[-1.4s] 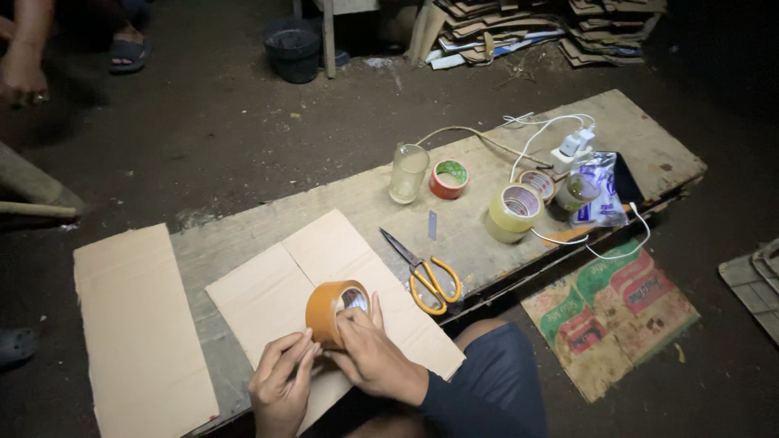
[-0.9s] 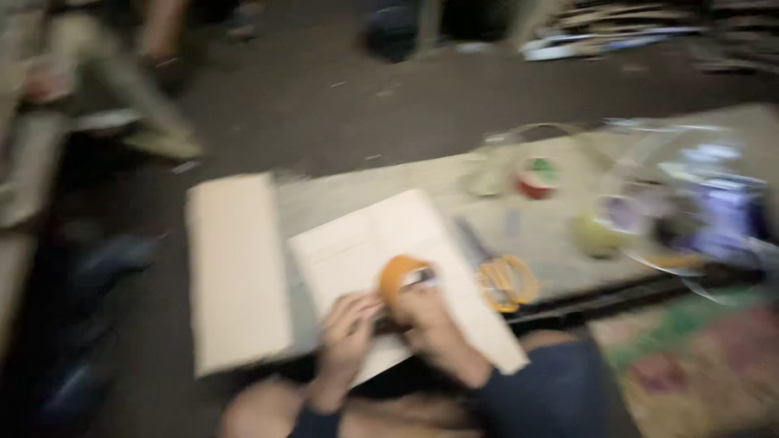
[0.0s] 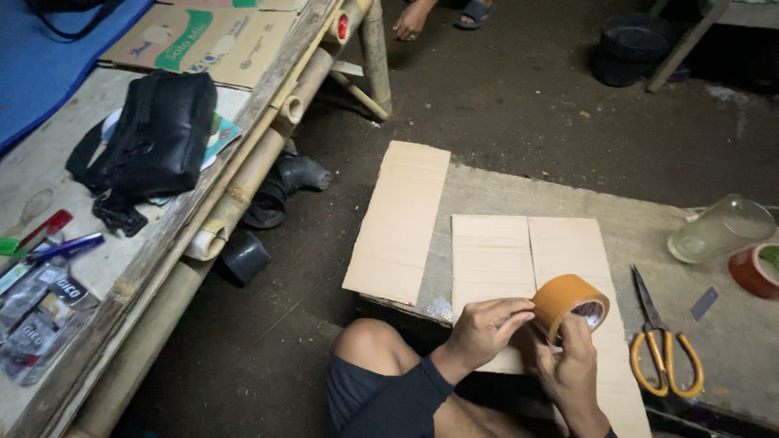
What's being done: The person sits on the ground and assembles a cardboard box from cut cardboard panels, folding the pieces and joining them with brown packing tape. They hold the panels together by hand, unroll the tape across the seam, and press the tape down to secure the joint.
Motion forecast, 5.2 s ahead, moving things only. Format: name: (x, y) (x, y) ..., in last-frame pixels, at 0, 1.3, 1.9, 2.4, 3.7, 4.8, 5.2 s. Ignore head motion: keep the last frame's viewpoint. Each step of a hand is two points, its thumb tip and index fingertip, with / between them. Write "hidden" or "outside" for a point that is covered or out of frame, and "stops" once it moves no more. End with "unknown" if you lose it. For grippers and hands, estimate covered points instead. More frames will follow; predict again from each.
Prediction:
brown packing tape roll: (570, 307) (565, 307) (559, 308) (557, 313) (558, 312) (555, 312) (548, 316)
left hand: (528, 317)/(529, 307) (533, 328)/(530, 302) (523, 325)/(517, 312) (518, 325)/(524, 311) (519, 327)/(521, 306) (512, 314)/(514, 291) (510, 321)/(514, 314)
right hand: (542, 342)/(548, 312) (536, 335)/(547, 307) (533, 336)/(545, 311) (523, 342)/(534, 316) (527, 333)/(540, 309) (526, 345)/(531, 317) (517, 341)/(526, 315)

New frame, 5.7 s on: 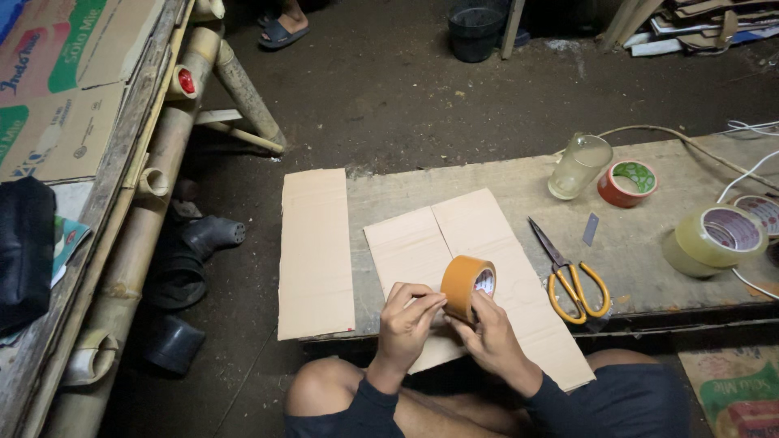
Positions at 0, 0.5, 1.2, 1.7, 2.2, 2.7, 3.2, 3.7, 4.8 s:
brown packing tape roll: (469, 287) (463, 288) (450, 311) (501, 350) (477, 299) (471, 297) (468, 300) (462, 297) (458, 292)
left hand: (440, 302)/(441, 293) (454, 315)/(453, 306) (432, 289)/(423, 293) (433, 214)/(404, 179) (432, 211)/(416, 173) (432, 212)/(413, 175) (434, 224)/(430, 218) (434, 227)/(426, 215) (432, 218)/(427, 208)
right hand: (452, 320)/(450, 296) (458, 313)/(459, 281) (451, 349)/(460, 312) (495, 365)/(496, 354) (474, 299)/(466, 290) (467, 298)/(459, 289) (462, 297)/(457, 294) (461, 294)/(456, 292) (454, 271)/(462, 283)

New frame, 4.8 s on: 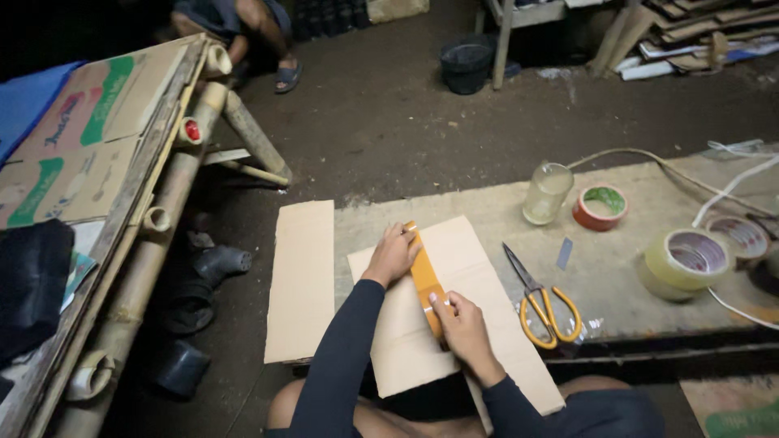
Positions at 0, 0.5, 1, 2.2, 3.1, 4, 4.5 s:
large creased cardboard panel: (438, 310) (438, 310) (440, 311) (439, 313) (439, 317) (438, 321) (435, 330)
left hand: (418, 246)/(414, 236) (415, 243)/(414, 232) (416, 229)/(413, 229) (409, 229)/(410, 225) (404, 232)/(417, 227) (402, 239)/(414, 220) (389, 248)/(402, 231)
right hand: (433, 297)/(443, 309) (439, 300)/(439, 312) (440, 302)/(437, 311) (438, 317)/(443, 325) (438, 321)/(442, 329) (436, 322)/(440, 328) (436, 328)/(440, 339)

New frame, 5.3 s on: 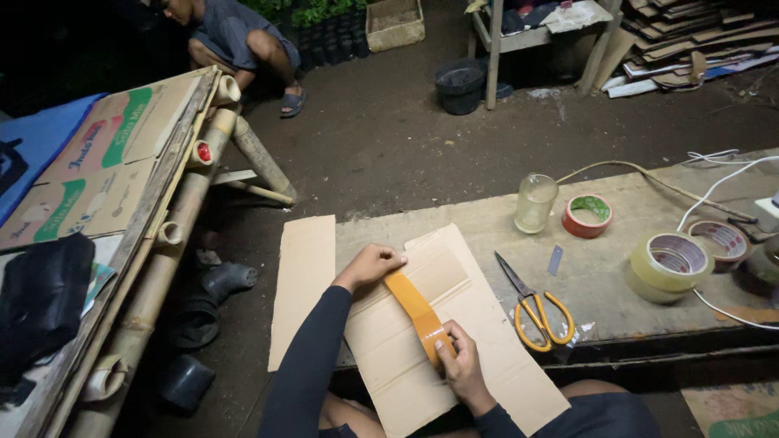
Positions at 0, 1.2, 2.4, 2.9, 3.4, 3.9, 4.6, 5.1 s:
brown packing tape roll: (437, 344) (439, 348) (440, 367) (426, 394) (404, 434) outside (414, 351) (429, 334)
large creased cardboard panel: (432, 339) (429, 344) (424, 344) (430, 417) outside outside (395, 330) (384, 318)
narrow cardboard strip: (436, 238) (436, 238) (436, 238) (446, 296) (272, 282) stops
left hand: (406, 259)/(400, 264) (394, 277)/(394, 280) (403, 281)/(397, 283) (369, 414)/(369, 405) outside outside/(356, 435) (398, 292)/(392, 281) (390, 269)/(383, 262)
right hand: (435, 338)/(435, 341) (438, 342)/(436, 346) (499, 297)/(495, 300) (471, 287)/(475, 278) (378, 301)/(376, 282) (507, 408)/(508, 393) (390, 403)/(414, 367) (426, 378)/(442, 348)

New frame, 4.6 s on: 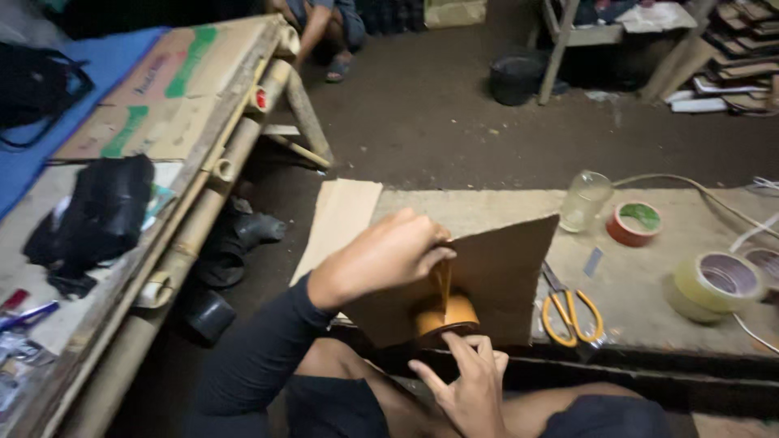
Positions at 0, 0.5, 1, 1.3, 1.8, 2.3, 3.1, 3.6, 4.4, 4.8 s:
brown packing tape roll: (446, 320) (456, 310) (508, 360) (490, 357) (461, 306) (479, 282) (476, 270) (471, 271) (469, 273) (464, 276)
large creased cardboard panel: (450, 290) (443, 276) (455, 311) (461, 329) (449, 293) (450, 268) stops
left hand: (453, 257)/(447, 246) (450, 233)/(442, 227) (448, 240)/(444, 237) (438, 249)/(438, 251) (435, 230)/(430, 227) (428, 223)/(423, 221) (464, 298)/(450, 256) (461, 289)/(457, 254) (450, 276)/(446, 252) (448, 280)/(438, 209)
right hand: (416, 364)/(443, 335) (447, 350)/(467, 325) (504, 351)/(507, 347) (484, 353)/(485, 356) (454, 301)/(459, 309) (499, 264)/(486, 266) (490, 257)/(480, 256) (461, 293)/(475, 271) (459, 287)/(474, 272) (456, 289)/(473, 274)

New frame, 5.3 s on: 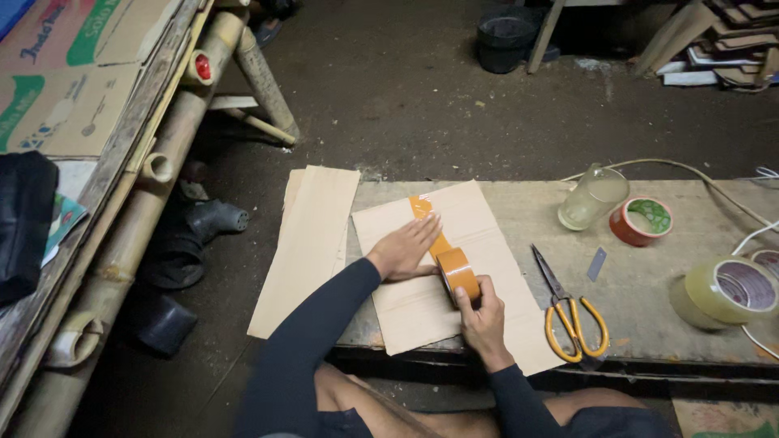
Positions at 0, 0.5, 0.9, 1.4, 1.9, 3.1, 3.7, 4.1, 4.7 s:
brown packing tape roll: (458, 276) (471, 298) (473, 311) (481, 340) (496, 393) (484, 425) (491, 433) (491, 434) (493, 426)
left hand: (440, 271)/(437, 221) (444, 235)/(441, 211) (470, 240)/(434, 208) (476, 247)/(437, 213) (492, 270)/(450, 234) (488, 304)/(453, 264) (483, 312)/(455, 266) (440, 374)/(473, 327) (453, 355)/(484, 325)
right hand: (455, 288)/(465, 285) (477, 297)/(473, 297) (471, 311)/(478, 311) (490, 324)/(490, 340) (495, 376)/(496, 383) (487, 413)/(478, 413) (498, 424)/(487, 428) (495, 427)/(485, 431) (499, 424)/(490, 421)

